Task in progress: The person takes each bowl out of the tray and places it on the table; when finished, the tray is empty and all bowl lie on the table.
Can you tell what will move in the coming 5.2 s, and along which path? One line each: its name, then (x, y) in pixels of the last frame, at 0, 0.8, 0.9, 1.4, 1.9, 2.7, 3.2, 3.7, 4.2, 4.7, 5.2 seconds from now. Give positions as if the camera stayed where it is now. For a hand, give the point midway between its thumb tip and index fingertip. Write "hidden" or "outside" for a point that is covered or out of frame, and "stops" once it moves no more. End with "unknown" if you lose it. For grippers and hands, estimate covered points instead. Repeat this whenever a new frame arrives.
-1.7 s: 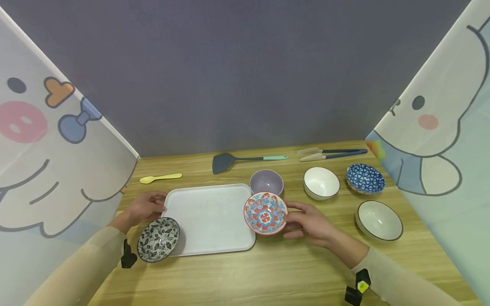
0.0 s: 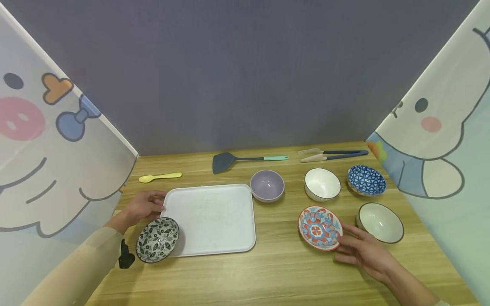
right hand: (343, 234) (347, 239) (348, 239) (338, 217) (279, 204) (201, 230) (181, 235) (171, 234) (166, 237) (166, 240) (174, 241)

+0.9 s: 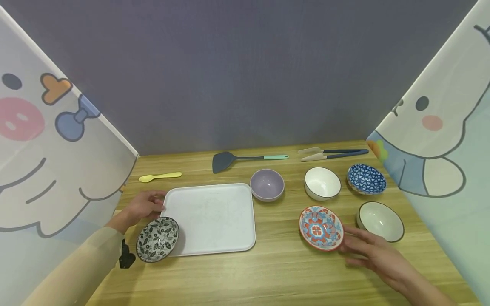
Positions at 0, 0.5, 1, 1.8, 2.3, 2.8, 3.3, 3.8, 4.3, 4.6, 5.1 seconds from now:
black and white leaf-patterned bowl: (158, 239) (158, 239) (158, 239) (158, 239) (158, 239) (158, 239) (158, 239) (159, 239) (165, 241) (174, 239) (192, 233)
right hand: (348, 238) (338, 216) (278, 203) (201, 230) (180, 235) (170, 234) (166, 237) (166, 239) (173, 240) (184, 237) (206, 232)

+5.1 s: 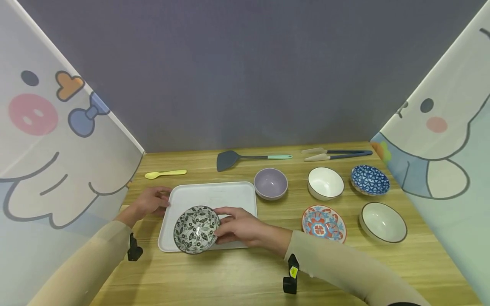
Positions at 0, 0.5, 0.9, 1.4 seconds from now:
black and white leaf-patterned bowl: (197, 229) (228, 222) (252, 220) (263, 227)
right hand: (210, 228) (243, 221) (266, 223) (279, 233)

